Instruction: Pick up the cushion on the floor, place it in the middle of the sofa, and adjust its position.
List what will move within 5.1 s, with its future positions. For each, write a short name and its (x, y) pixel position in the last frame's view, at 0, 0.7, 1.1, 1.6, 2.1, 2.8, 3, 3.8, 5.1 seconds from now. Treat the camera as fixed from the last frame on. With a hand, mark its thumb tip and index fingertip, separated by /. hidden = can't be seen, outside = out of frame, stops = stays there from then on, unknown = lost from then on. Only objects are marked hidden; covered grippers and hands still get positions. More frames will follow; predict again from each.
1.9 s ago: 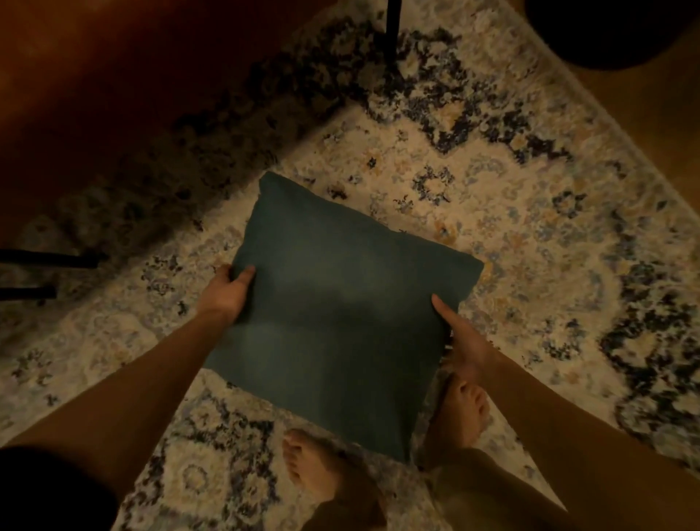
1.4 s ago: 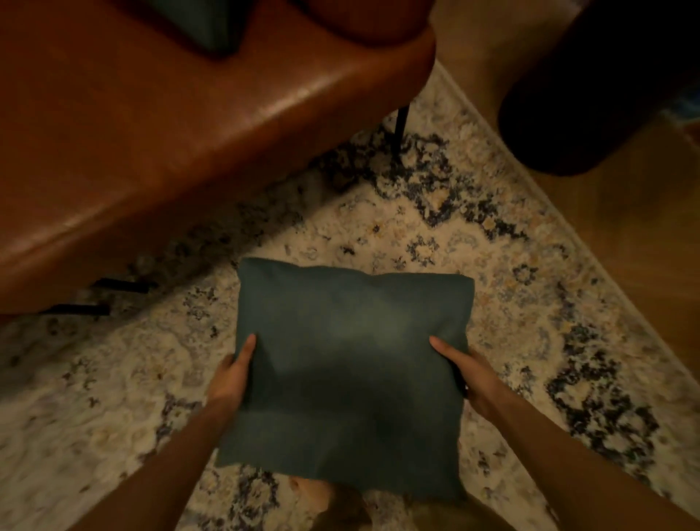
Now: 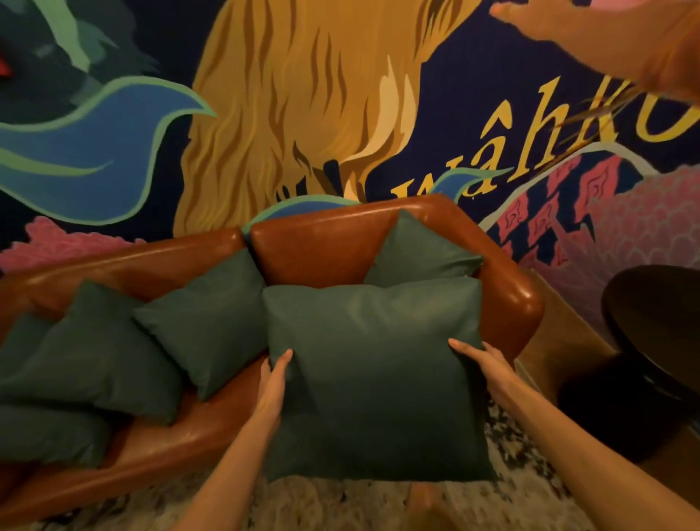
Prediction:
dark green square cushion: (377, 378) (348, 305) (313, 299) (291, 295) (287, 291) (348, 244) stops
dark green square cushion: (421, 261) (421, 261) (421, 261) (421, 261) (421, 261) (421, 261) (421, 261) (420, 262) (422, 234)
left hand: (292, 348)/(282, 354) (291, 294)/(289, 303) (275, 280)/(262, 283) (267, 287)/(254, 277) (265, 286)/(255, 278) (310, 263)/(315, 256) (339, 249)/(344, 245) (414, 210)/(401, 209) (398, 195)/(397, 191)
right hand: (451, 342)/(457, 339) (392, 279)/(402, 290) (359, 279)/(375, 300) (322, 296)/(339, 305) (310, 287)/(330, 291) (381, 257)/(375, 256) (420, 249)/(416, 249) (469, 255)/(468, 253) (390, 201)/(398, 200)

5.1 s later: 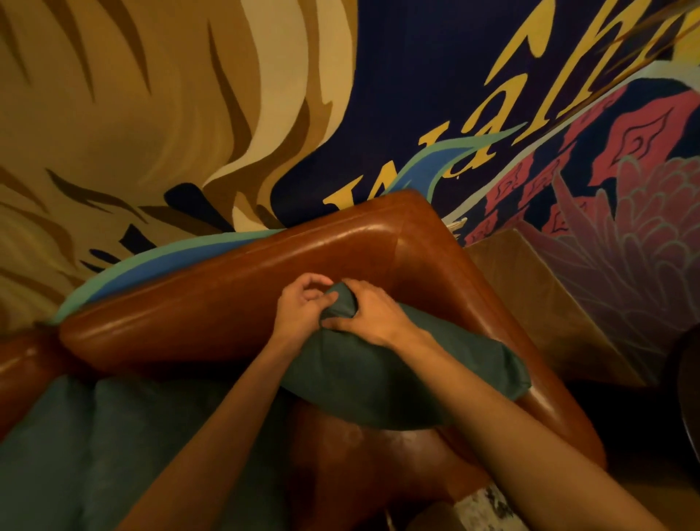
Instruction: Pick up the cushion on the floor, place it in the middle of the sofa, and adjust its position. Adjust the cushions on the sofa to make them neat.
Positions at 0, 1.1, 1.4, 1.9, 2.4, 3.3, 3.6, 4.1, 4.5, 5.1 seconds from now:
dark green square cushion: (153, 449) (153, 449) (153, 449) (153, 449) (153, 449) (153, 449) (153, 449) (153, 449) (153, 449) outside
dark green square cushion: (394, 367) (371, 368) (368, 356) (387, 362) (397, 371) (392, 377) (396, 367) stops
left hand: (337, 295)/(334, 285) (315, 293)/(298, 305) (289, 284)/(278, 289) (311, 288)/(310, 286) (326, 269)/(321, 276) (326, 278)/(318, 268) (306, 306)/(306, 295) (160, 517)/(154, 498) outside outside
right hand: (321, 322)/(339, 286) (463, 346)/(459, 351) (465, 355)/(460, 351) (487, 380)/(485, 371) (482, 394)/(482, 384) (488, 407)/(492, 391) (459, 372)/(454, 361) (274, 432)/(268, 444) (237, 499)/(226, 513) (224, 473)/(216, 489)

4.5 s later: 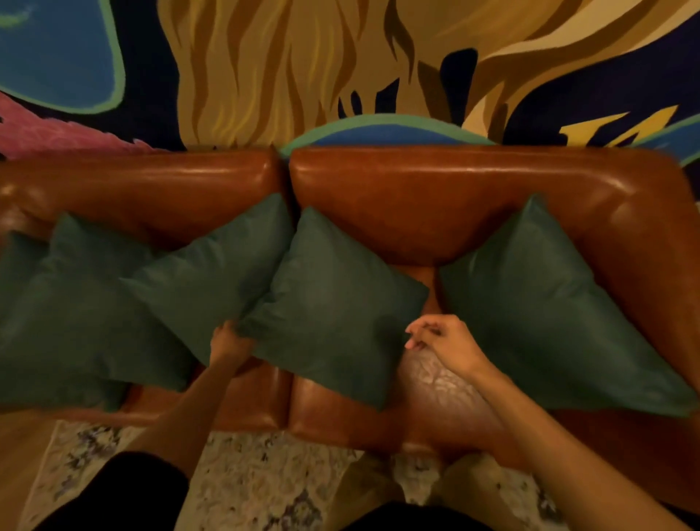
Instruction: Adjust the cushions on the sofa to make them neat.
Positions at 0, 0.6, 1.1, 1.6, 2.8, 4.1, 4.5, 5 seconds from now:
dark green square cushion: (331, 309) (344, 303) (377, 276) (368, 270) (410, 274) (446, 305) (450, 307) (445, 298)
left hand: (255, 340)/(240, 334) (262, 334)/(259, 340) (317, 271)/(334, 259) (271, 263)/(262, 254) (326, 162)/(323, 175) (428, 195)/(428, 194) (434, 194)/(424, 180) (427, 236)/(434, 227)
right hand: (415, 332)/(408, 336) (409, 309)/(401, 317) (338, 277)/(338, 228) (387, 210)/(390, 197) (537, 261)/(532, 267) (539, 359)/(538, 350) (535, 361)/(538, 357) (497, 291)/(494, 285)

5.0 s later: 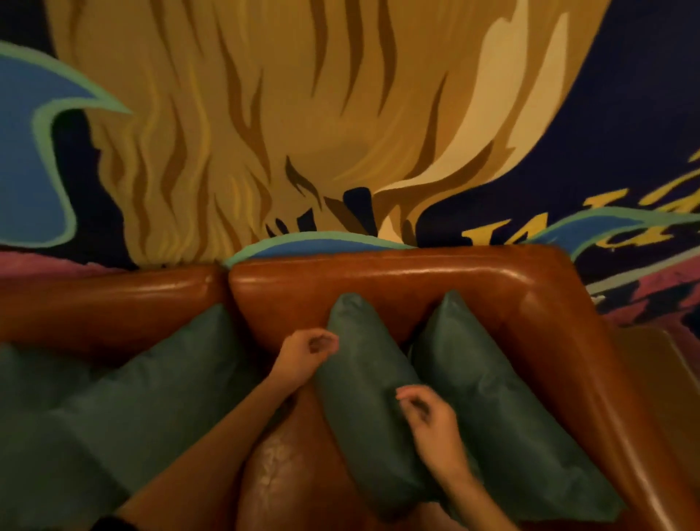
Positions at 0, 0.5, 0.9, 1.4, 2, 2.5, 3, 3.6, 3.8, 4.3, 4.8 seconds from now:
dark green square cushion: (159, 405) (159, 405) (159, 405) (159, 405) (159, 405) (159, 405) (177, 395) (172, 400) (188, 407) (185, 410) (186, 429)
left hand: (333, 354)/(337, 346) (204, 494)/(209, 494) outside outside (22, 441)/(27, 434) (62, 396)/(61, 413) (67, 387)/(70, 385) (74, 391)/(81, 392) (70, 416)/(70, 424) (71, 422)/(66, 432) (53, 453)/(57, 452)
right hand: (402, 405)/(394, 401) (285, 472)/(273, 487) outside outside (154, 438)/(137, 445) (159, 416)/(144, 417) (200, 374)/(189, 373) (158, 381)/(170, 400) (180, 377)/(202, 385) (140, 401)/(155, 386) (240, 372)/(266, 368)

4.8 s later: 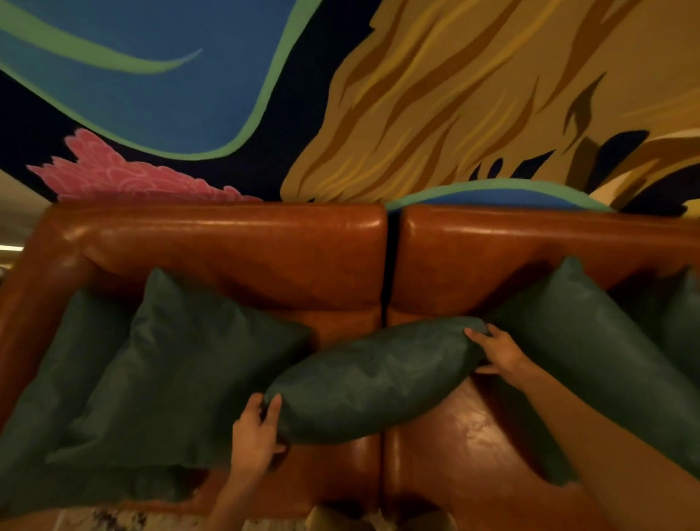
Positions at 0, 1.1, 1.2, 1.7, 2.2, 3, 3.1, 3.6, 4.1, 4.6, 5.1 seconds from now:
dark green square cushion: (372, 381) (393, 391) (394, 384) (394, 371) (405, 311) (406, 310) (408, 312) (267, 349) stops
dark green square cushion: (180, 378) (180, 378) (180, 378) (180, 378) (180, 378) (180, 378) (180, 378) (180, 378) (180, 378) (218, 371) (222, 372)
left hand: (278, 398)/(269, 396) (385, 339)/(370, 350) (394, 328)/(377, 337) (355, 323)/(343, 323) (367, 263)/(355, 254) (386, 267)/(381, 253) (370, 269)/(364, 255) (316, 302)/(318, 295) (123, 407)/(124, 395) (55, 424)/(60, 440) (63, 425)/(82, 432)
right hand: (464, 329)/(476, 328) (429, 336)/(438, 340) (426, 328)/(435, 332) (464, 331)/(474, 322) (472, 277)/(484, 261) (435, 275)/(442, 258) (438, 272)/(444, 259) (381, 270)/(371, 267) (330, 329)/(313, 336) (145, 268)/(159, 277) (168, 265)/(189, 266)

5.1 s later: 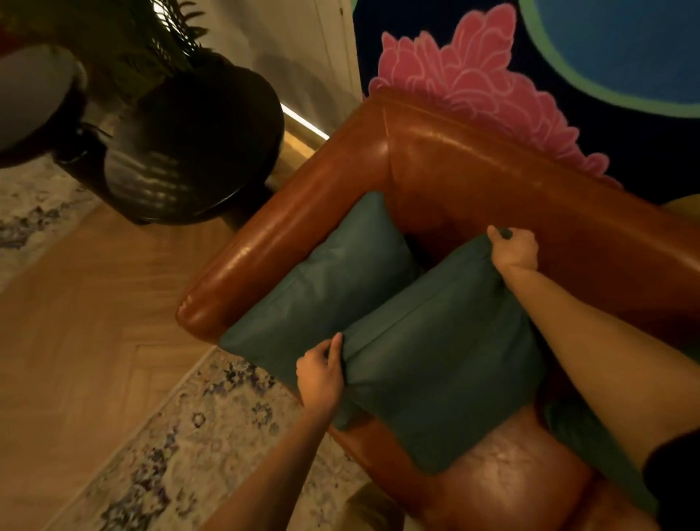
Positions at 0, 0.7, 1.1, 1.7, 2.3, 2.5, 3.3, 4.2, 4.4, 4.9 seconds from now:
dark green square cushion: (443, 353) (499, 345) (509, 341) (505, 329) (505, 329) (505, 329) (505, 329) (505, 329) (505, 329) (542, 358)
dark green square cushion: (317, 298) (317, 298) (317, 298) (317, 298) (317, 298) (324, 305) (383, 258) (416, 263) stops
left hand: (338, 336)/(348, 353) (417, 288)/(401, 322) (437, 294)/(438, 297) (302, 280)/(298, 271) (222, 325)/(215, 323) (241, 327)/(234, 341) (304, 248)/(292, 249) (317, 214)/(315, 222) (321, 212)/(314, 218) (446, 346)/(439, 323)
right hand: (490, 223)/(497, 232) (672, 257)/(660, 269) (662, 264)/(643, 247) (420, 277)/(422, 274) (386, 232)/(397, 234) (365, 208)/(389, 209) (489, 211)/(495, 211) (540, 206)/(549, 209) (558, 192)/(564, 204) outside/(689, 317)

